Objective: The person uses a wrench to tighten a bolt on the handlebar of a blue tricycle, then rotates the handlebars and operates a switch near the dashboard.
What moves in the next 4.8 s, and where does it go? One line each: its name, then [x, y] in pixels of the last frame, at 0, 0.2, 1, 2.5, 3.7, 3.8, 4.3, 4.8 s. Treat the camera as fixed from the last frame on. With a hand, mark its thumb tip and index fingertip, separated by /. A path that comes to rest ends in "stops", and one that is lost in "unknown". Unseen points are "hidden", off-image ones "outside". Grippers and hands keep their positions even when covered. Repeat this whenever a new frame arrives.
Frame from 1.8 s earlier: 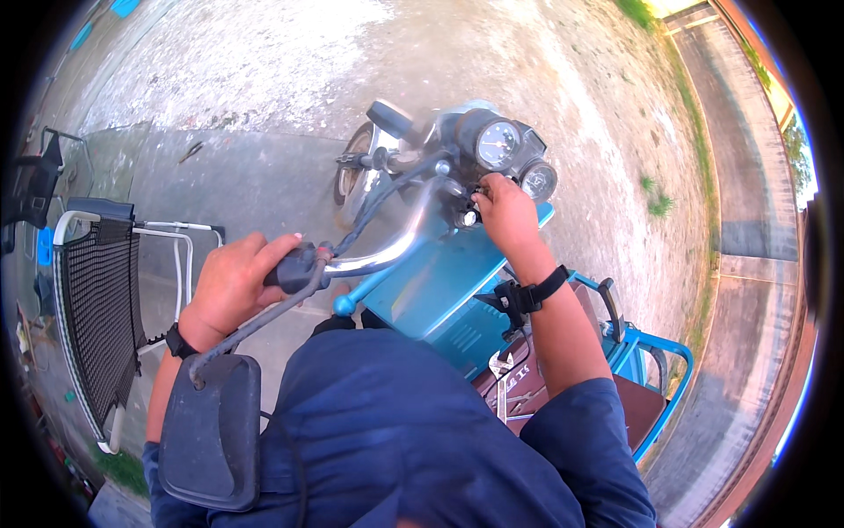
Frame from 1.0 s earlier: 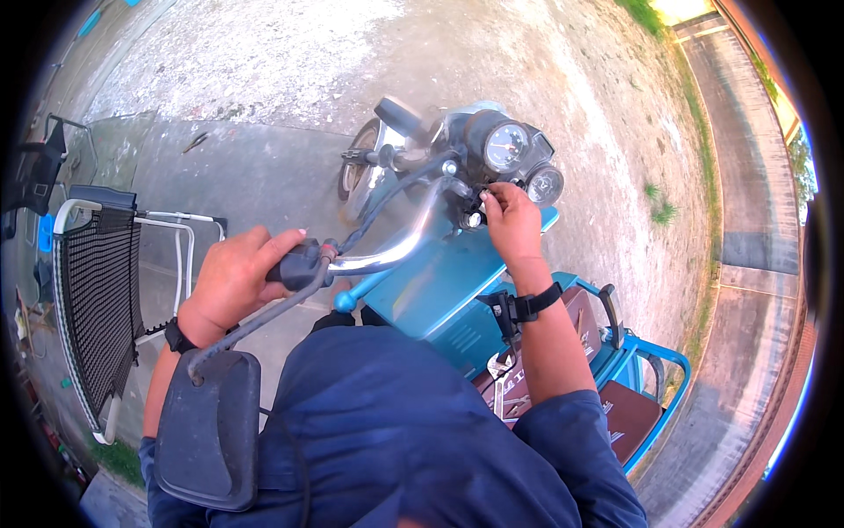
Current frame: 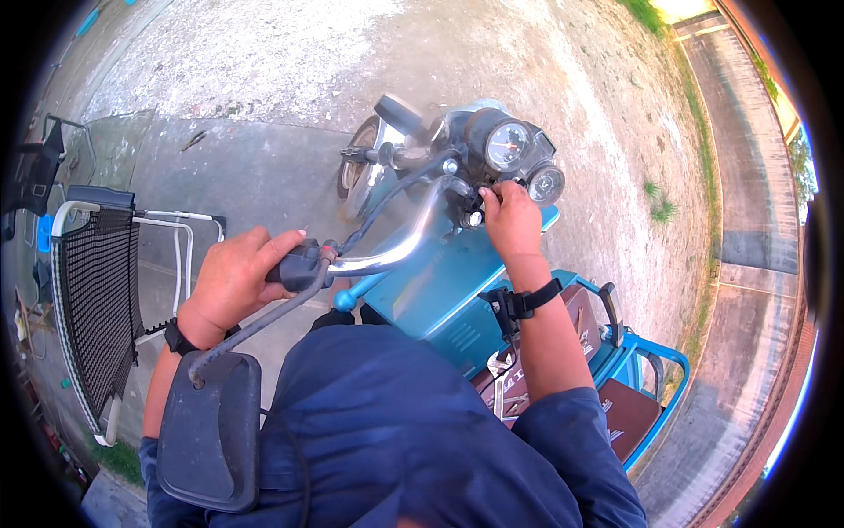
right hand: [484, 192]/[495, 196] [486, 187]/[497, 199] [483, 186]/[493, 200] [484, 202]/[490, 195] [472, 204]/[493, 188] [473, 204]/[493, 188] [487, 207]/[505, 190] [502, 197]/[497, 189]

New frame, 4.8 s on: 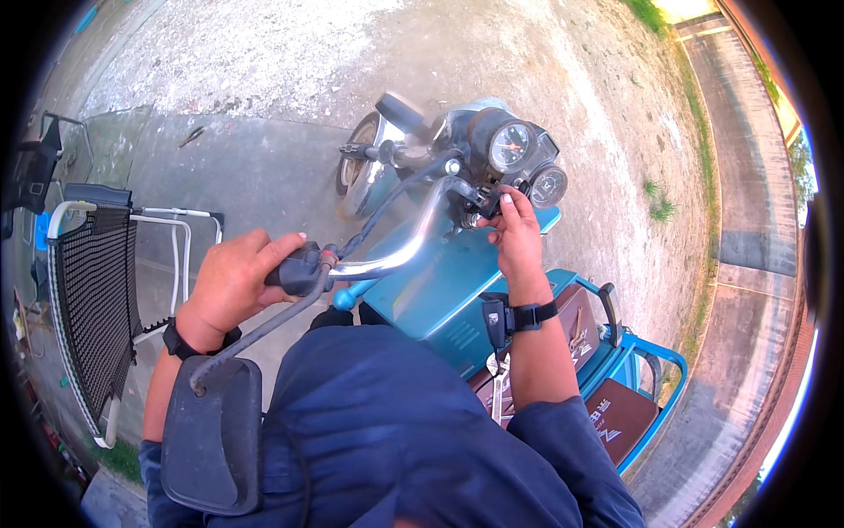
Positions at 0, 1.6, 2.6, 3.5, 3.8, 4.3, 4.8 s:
right hand: [505, 197]/[499, 189] [499, 199]/[501, 191] [498, 201]/[498, 193] [493, 197]/[500, 192] [493, 201]/[498, 190] [492, 201]/[499, 194] [488, 194]/[502, 200]

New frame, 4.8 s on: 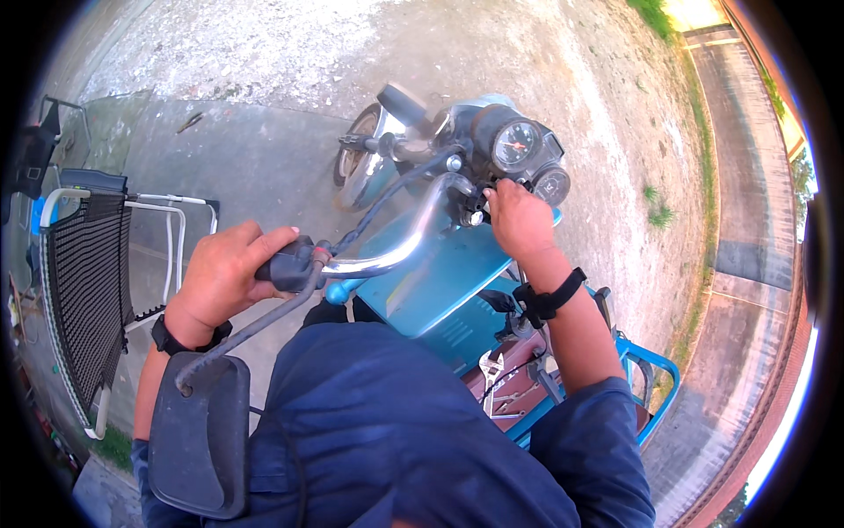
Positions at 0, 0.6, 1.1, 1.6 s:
right hand: [488, 193]/[503, 199] [487, 189]/[500, 200] [487, 184]/[490, 214] [488, 198]/[501, 199]

